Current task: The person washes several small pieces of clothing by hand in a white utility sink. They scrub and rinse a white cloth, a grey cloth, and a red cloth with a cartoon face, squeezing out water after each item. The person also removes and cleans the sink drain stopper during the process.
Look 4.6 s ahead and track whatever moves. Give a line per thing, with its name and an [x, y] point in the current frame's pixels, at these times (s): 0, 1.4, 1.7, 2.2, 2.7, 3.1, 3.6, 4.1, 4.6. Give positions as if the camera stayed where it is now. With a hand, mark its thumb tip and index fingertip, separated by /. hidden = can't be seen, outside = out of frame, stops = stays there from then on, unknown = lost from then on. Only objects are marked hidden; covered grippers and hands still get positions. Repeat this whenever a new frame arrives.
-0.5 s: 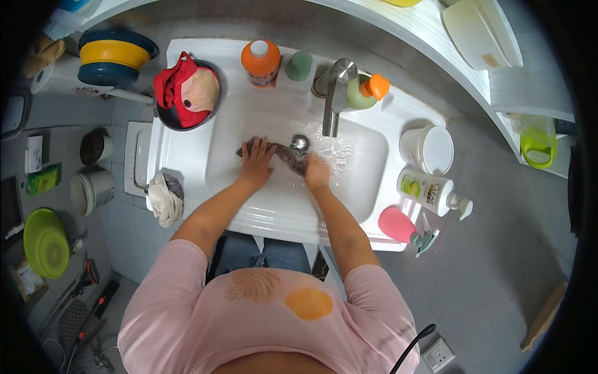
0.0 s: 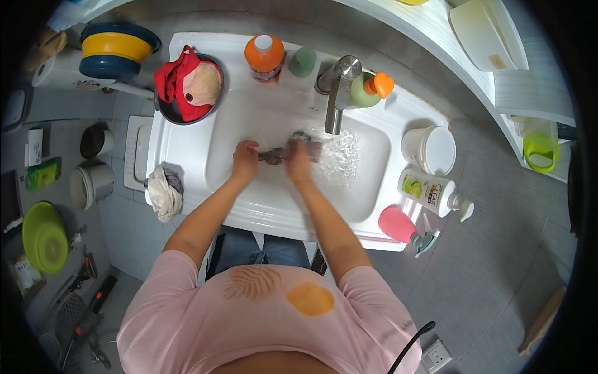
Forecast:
small brown-grey cloth: [282, 154] [298, 153] [294, 162] [302, 158] [283, 151] [275, 161] [289, 157] [279, 148] [279, 149]
left hand: [252, 151]/[256, 145] [267, 159]/[267, 160] [291, 167]/[296, 159] [300, 157]/[303, 150] [259, 146]/[261, 142] [275, 147]/[281, 150] [276, 147]/[277, 151] [277, 142]/[280, 149] [271, 163]/[271, 144]
right hand: [288, 149]/[291, 145] [301, 164]/[305, 149] [300, 169]/[296, 160] [291, 177]/[290, 163] [303, 156]/[303, 150] [277, 155]/[280, 153] [304, 146]/[309, 148] [268, 161]/[275, 156] [285, 156]/[288, 151]

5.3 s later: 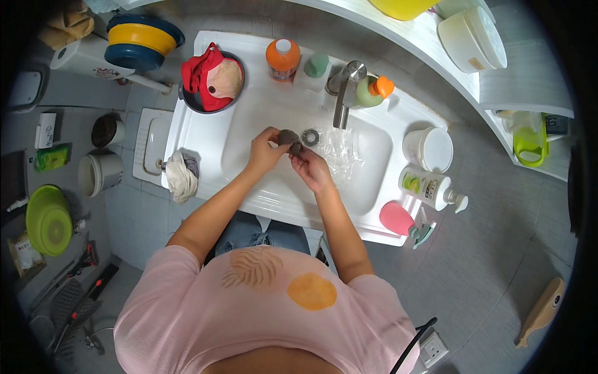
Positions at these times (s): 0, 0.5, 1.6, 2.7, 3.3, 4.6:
small brown-grey cloth: [290, 141] [284, 160] hidden [288, 145] [216, 102] [226, 94]
left hand: [286, 144]/[280, 135] [271, 150]/[275, 151] [286, 125]/[289, 121] [287, 121]/[290, 127] [224, 97]/[219, 90] [185, 185]/[173, 170]
right hand: [301, 151]/[293, 145] [282, 163]/[276, 166] [285, 155]/[290, 154] [275, 160]/[277, 165] [254, 159]/[257, 158] [238, 177]/[238, 179]

